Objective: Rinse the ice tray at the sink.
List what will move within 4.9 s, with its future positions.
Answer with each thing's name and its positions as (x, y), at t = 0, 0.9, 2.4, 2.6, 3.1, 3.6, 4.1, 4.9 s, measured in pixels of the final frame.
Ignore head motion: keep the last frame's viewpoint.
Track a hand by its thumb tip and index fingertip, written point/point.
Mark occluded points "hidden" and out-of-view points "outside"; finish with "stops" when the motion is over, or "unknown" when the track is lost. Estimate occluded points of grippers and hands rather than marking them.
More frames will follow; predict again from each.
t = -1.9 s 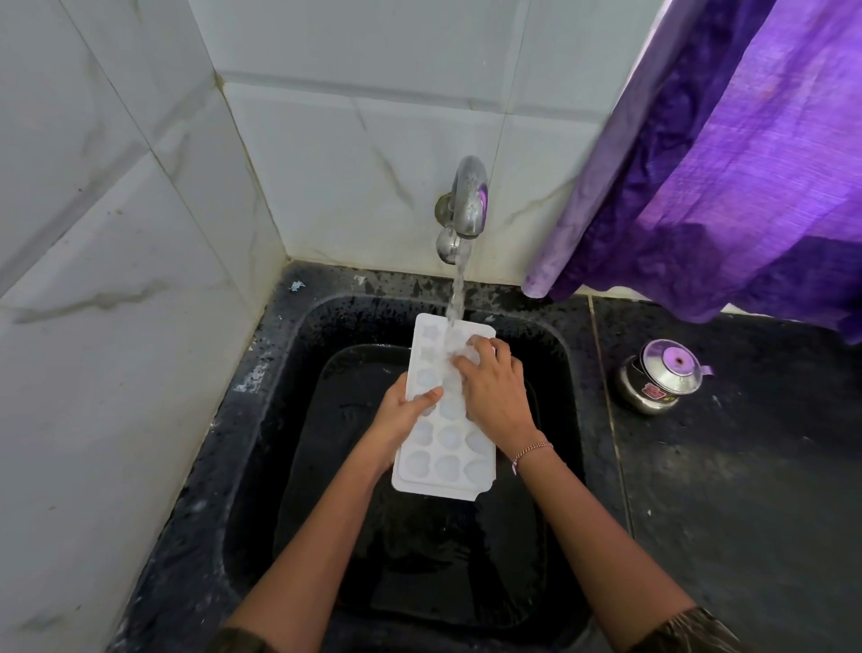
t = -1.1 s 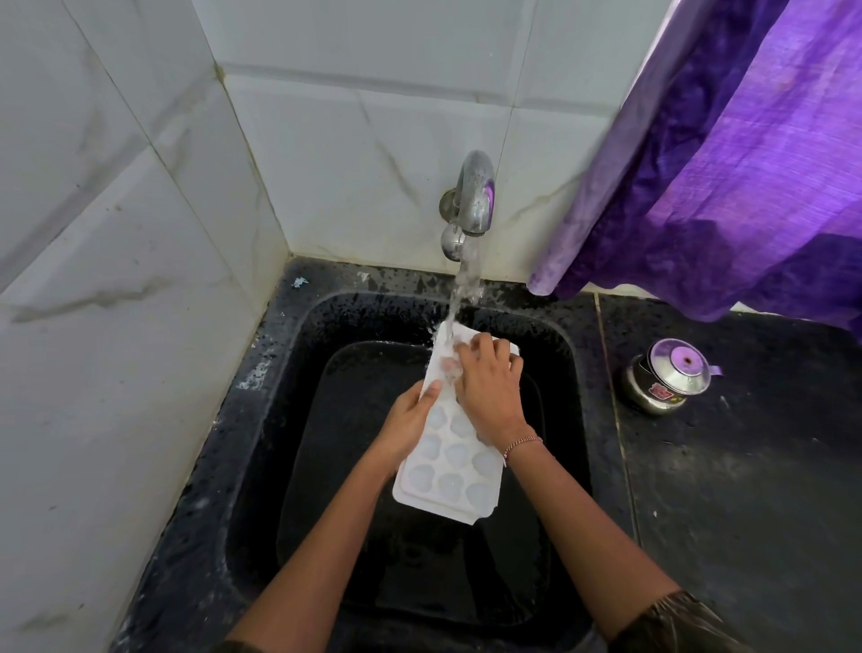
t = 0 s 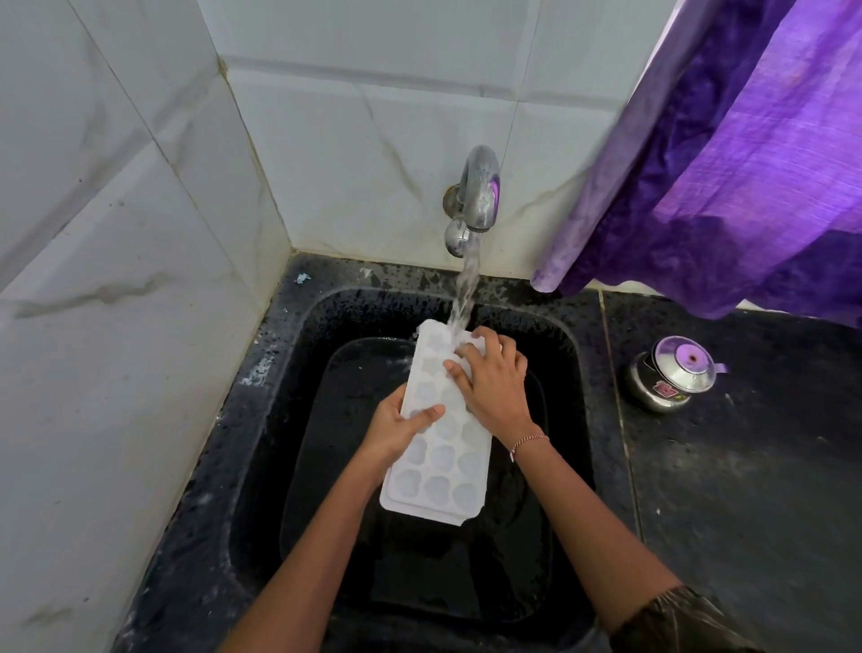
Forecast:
white ice cube tray: (443, 421) (438, 419) (438, 360) (464, 360) (447, 380) (423, 375) (422, 376) (414, 405)
left hand: (441, 405)/(437, 385) (417, 391)/(421, 385) (354, 363)/(370, 366) (380, 357)/(392, 353) (366, 365)/(380, 365) (349, 361)/(363, 363) (345, 365)/(354, 363) (337, 391)/(344, 387)
right hand: (450, 360)/(461, 356) (433, 353)/(454, 324) (487, 359)/(492, 349) (530, 356)/(519, 354) (524, 356)/(508, 360) (487, 368)/(492, 339) (391, 404)/(392, 371) (460, 229)/(450, 239)

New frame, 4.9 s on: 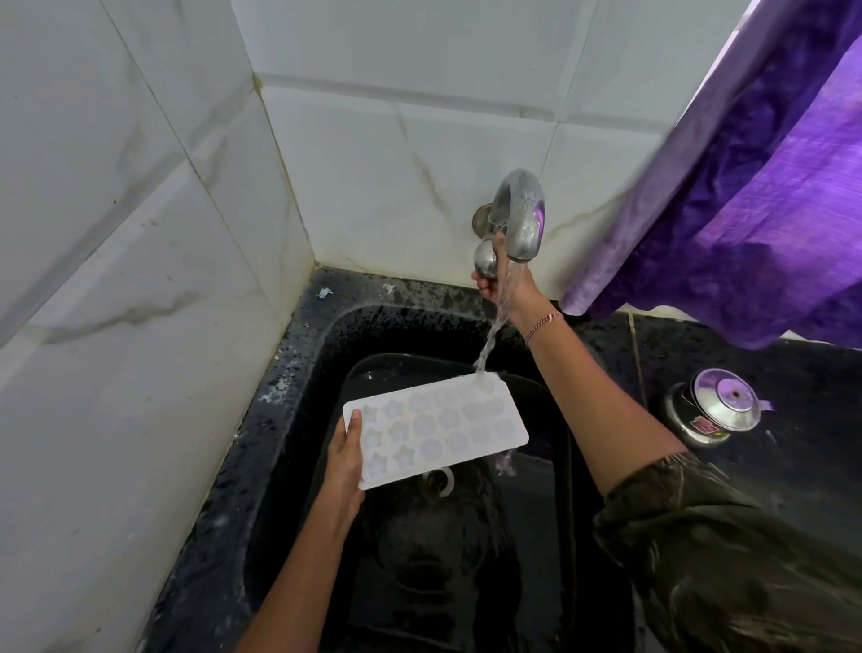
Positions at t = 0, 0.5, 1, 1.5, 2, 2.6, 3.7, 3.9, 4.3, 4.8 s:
white ice cube tray: (435, 429) (433, 415) (447, 422) (445, 445) (435, 454) (427, 467) (591, 497) (653, 505) (728, 512) (748, 510)
left hand: (357, 412)/(364, 408) (352, 396)/(362, 394) (360, 387)/(375, 395) (352, 435)/(355, 419) (348, 448)/(346, 440) (327, 456)/(333, 456) (489, 473)/(485, 458) (551, 482)/(543, 468) (622, 491)/(613, 480) (639, 487)/(633, 476)
right hand: (490, 250)/(479, 261) (506, 322)/(496, 343) (523, 415)/(523, 419) (532, 445)/(533, 437) (525, 465)/(534, 454) (536, 479)/(523, 484) (680, 499)/(673, 496) (737, 507)/(731, 504) (805, 512)/(800, 508) (825, 512)/(822, 508)

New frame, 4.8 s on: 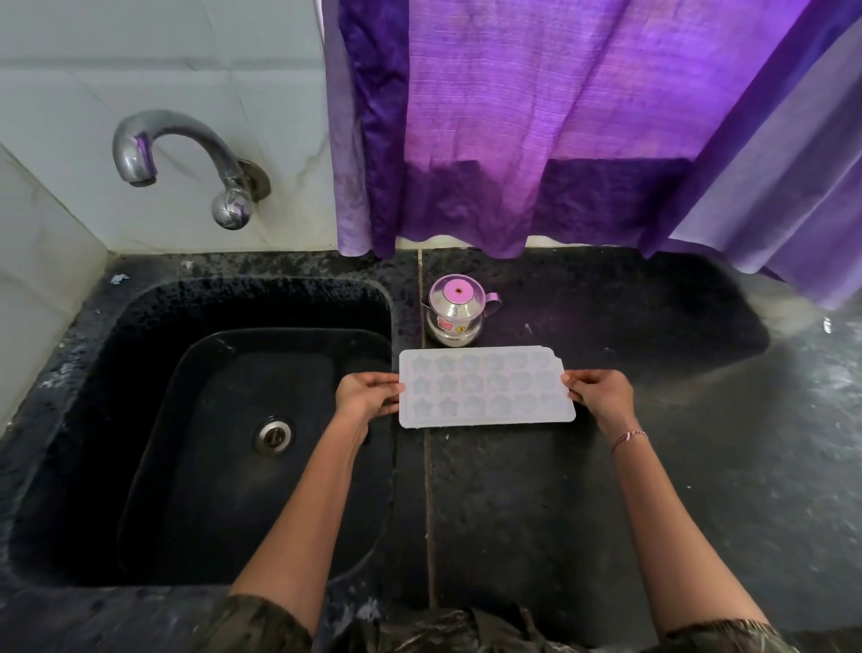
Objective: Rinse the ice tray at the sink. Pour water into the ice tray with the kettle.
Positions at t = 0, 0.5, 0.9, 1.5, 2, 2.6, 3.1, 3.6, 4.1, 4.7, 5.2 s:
small steel kettle: (457, 310) (457, 310) (459, 309) (465, 300) (470, 317) (474, 329) (472, 327) (482, 319) (505, 324) (507, 327) (520, 323)
left hand: (402, 389)/(399, 382) (401, 320)/(384, 309) (434, 292)/(442, 303) (434, 286)/(448, 290) (394, 337)/(391, 341) (406, 378)/(401, 374) stops
right hand: (562, 378)/(564, 376) (522, 299)/(523, 301) (477, 283)/(481, 304) (478, 272)/(501, 291) (483, 285)/(514, 308) (476, 295)/(515, 315) (474, 292)/(512, 311) (496, 282)/(529, 309) (513, 287)/(546, 310) (510, 290)/(545, 312) (537, 282)/(568, 309)

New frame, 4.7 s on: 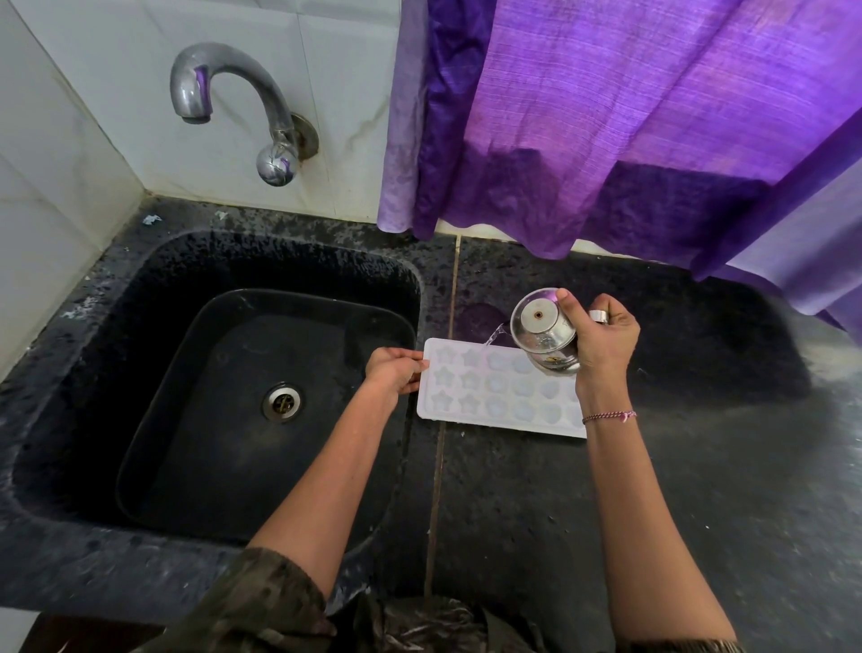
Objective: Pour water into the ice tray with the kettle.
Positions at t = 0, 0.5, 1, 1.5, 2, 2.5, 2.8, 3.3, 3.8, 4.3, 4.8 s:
small steel kettle: (548, 331) (562, 329) (584, 337) (584, 341) (583, 337) (599, 334) (601, 342) (603, 347) (603, 346) (608, 347) (639, 351)
right hand: (557, 293)/(593, 322) (588, 289)/(618, 323) (603, 295)/(634, 330) (595, 298)/(633, 332) (598, 295)/(633, 328) (635, 293)/(663, 329) (630, 303)/(663, 338) (620, 305)/(652, 336) (620, 303)/(654, 338) (630, 305)/(662, 341) (679, 311)/(709, 351)

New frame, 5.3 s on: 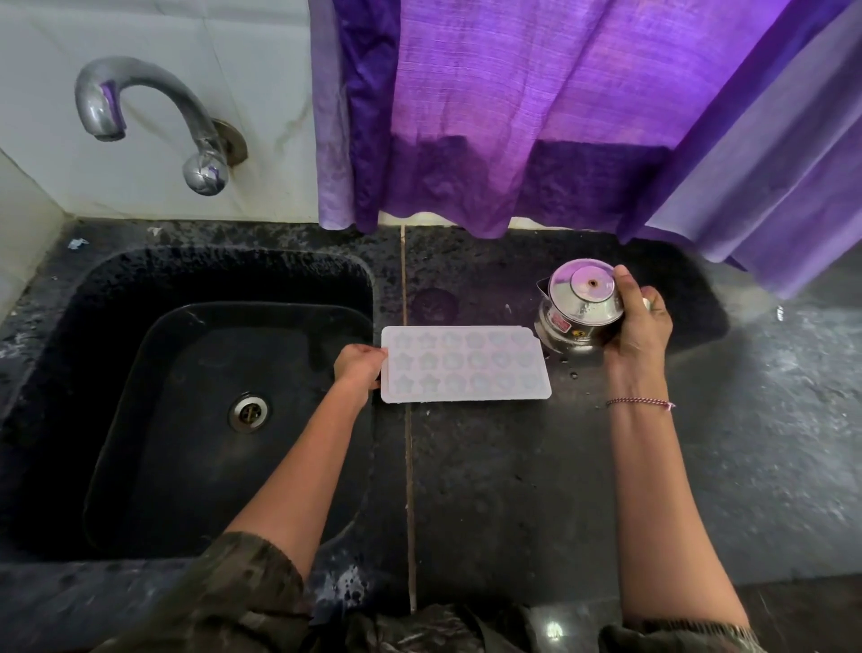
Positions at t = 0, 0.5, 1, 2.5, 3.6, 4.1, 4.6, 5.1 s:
small steel kettle: (580, 307) (579, 306) (575, 308) (586, 294) (595, 302) (602, 303) (610, 319) (603, 331)
left hand: (384, 350)/(380, 353) (377, 360)/(367, 342) stops
right hand: (614, 266)/(641, 302) (603, 269)/(633, 298) (581, 275)/(619, 296) (610, 255)/(644, 283) (601, 266)/(641, 293) (615, 267)/(651, 294) (628, 284)/(662, 314) (604, 297)/(647, 322)

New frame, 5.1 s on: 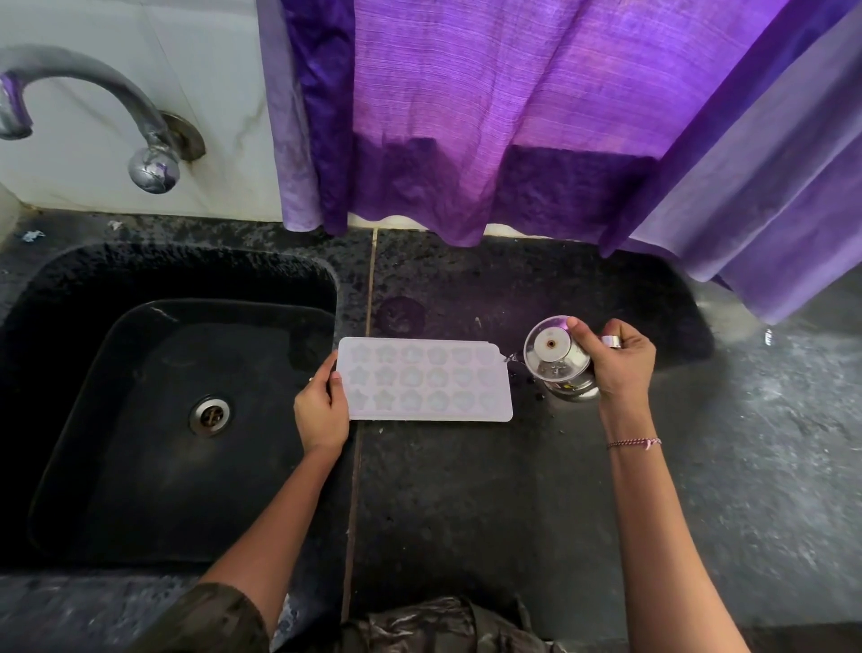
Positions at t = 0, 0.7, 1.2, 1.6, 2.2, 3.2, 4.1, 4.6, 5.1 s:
small steel kettle: (563, 357) (560, 358) (561, 351) (541, 356) (532, 352) (519, 350) (504, 348) (506, 342) (478, 346)
right hand: (567, 320)/(609, 350) (564, 323)/(607, 352) (584, 313)/(617, 350) (548, 317)/(591, 347) (533, 313)/(575, 342) (534, 308)/(573, 340) (503, 311)/(547, 340) (524, 302)/(558, 336) (481, 308)/(525, 337)

